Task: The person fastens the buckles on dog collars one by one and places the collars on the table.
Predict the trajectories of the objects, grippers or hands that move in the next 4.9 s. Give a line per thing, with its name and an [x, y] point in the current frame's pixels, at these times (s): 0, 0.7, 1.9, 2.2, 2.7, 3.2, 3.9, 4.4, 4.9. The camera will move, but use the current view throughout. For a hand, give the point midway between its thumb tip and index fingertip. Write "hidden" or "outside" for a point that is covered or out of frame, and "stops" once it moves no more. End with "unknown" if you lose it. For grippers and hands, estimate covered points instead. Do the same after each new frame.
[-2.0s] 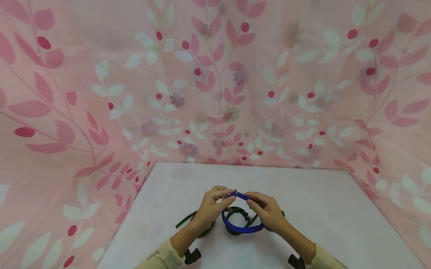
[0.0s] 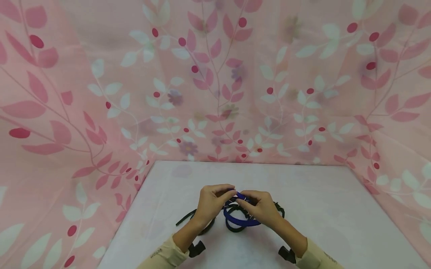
blue dog collar: [242, 214] [245, 203] [244, 203] [241, 204] [237, 205] [235, 206] [234, 208] [231, 204] [227, 202]
left hand: [234, 191] [196, 165] [221, 190] [235, 200] [234, 202] [233, 205] [234, 204] [227, 196] [222, 194]
right hand: [236, 200] [241, 197] [243, 193] [240, 194] [239, 192] [237, 185] [241, 178] [241, 185] [239, 189]

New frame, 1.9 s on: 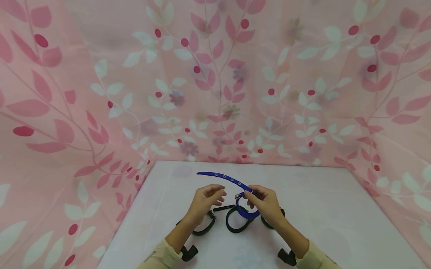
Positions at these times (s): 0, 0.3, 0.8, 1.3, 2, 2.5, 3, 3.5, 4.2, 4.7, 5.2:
blue dog collar: [245, 203] [242, 204] [238, 206] [236, 207] [235, 208] [232, 204] [228, 202] [226, 200] [226, 203] [227, 205] [227, 207]
left hand: [222, 190] [236, 200] [235, 203] [234, 206] [235, 205] [228, 196] [224, 194] [222, 193] [222, 195] stops
right hand: [244, 193] [241, 194] [240, 193] [238, 186] [242, 179] [242, 185] [240, 189] [238, 195] stops

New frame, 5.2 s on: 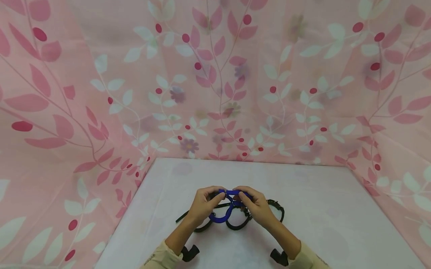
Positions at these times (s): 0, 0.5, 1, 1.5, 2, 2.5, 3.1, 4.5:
left hand: [225, 194] [224, 193] [224, 192] [224, 191] [222, 191] [221, 190] [222, 192] [195, 177]
right hand: [236, 193] [236, 193] [233, 195] [230, 198] [230, 200] [232, 194] [228, 201] [232, 201]

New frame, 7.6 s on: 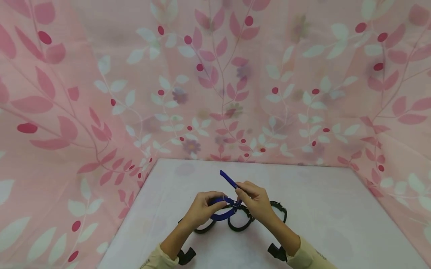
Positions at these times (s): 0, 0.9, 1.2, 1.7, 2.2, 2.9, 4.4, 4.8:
blue dog collar: [226, 203] [226, 204] [226, 204] [223, 204] [221, 203] [224, 207] [227, 212] [227, 211]
right hand: [234, 190] [238, 190] [236, 195] [236, 194] [233, 200] [232, 201] stops

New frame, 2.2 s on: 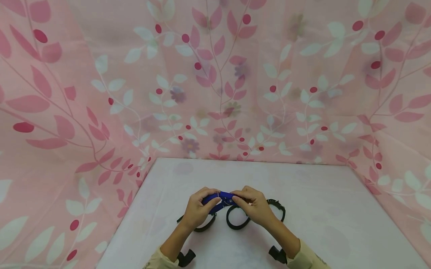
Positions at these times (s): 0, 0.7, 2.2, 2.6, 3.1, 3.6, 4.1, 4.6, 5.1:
blue dog collar: [219, 201] [223, 205] [225, 211] [225, 209] [227, 208] [228, 212] [234, 208] stops

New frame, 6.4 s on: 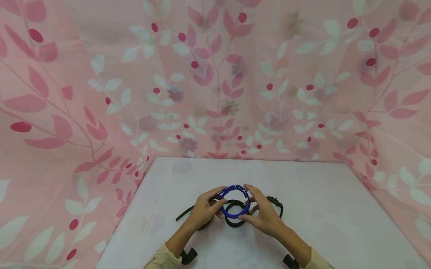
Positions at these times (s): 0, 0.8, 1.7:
blue dog collar: [235, 202] [262, 206] [304, 208]
left hand: [225, 196] [256, 207] [296, 211]
right hand: [240, 203] [268, 208] [310, 212]

